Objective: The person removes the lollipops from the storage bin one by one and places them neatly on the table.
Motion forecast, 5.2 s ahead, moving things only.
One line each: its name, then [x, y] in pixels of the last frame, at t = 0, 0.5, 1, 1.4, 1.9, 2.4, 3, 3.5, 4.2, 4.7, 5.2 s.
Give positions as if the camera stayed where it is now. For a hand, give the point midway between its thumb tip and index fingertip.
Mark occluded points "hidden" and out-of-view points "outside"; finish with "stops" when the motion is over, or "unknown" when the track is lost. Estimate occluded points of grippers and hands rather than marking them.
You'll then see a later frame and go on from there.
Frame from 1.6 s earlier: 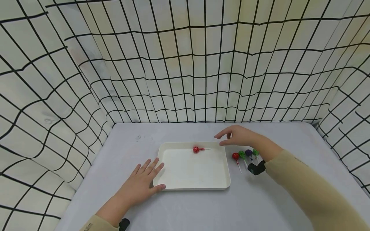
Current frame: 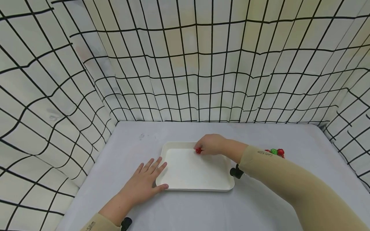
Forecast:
red lollipop: [199, 151] [198, 154] [199, 157] [199, 155] [199, 156] [200, 156] [202, 158] [201, 156] [213, 145] [239, 145] [270, 150]
right hand: [191, 151] [191, 154] [190, 155] [190, 153] [190, 155] [191, 155] [192, 158] [191, 154] [203, 144] [229, 143] [259, 149]

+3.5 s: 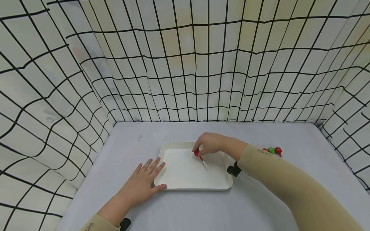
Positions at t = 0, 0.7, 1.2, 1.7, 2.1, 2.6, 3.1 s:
red lollipop: [199, 155] [210, 145] [237, 144] [267, 149] [287, 148] [288, 150] hidden
right hand: [189, 154] [201, 143] [227, 142] [257, 147] [275, 148] [277, 149] unknown

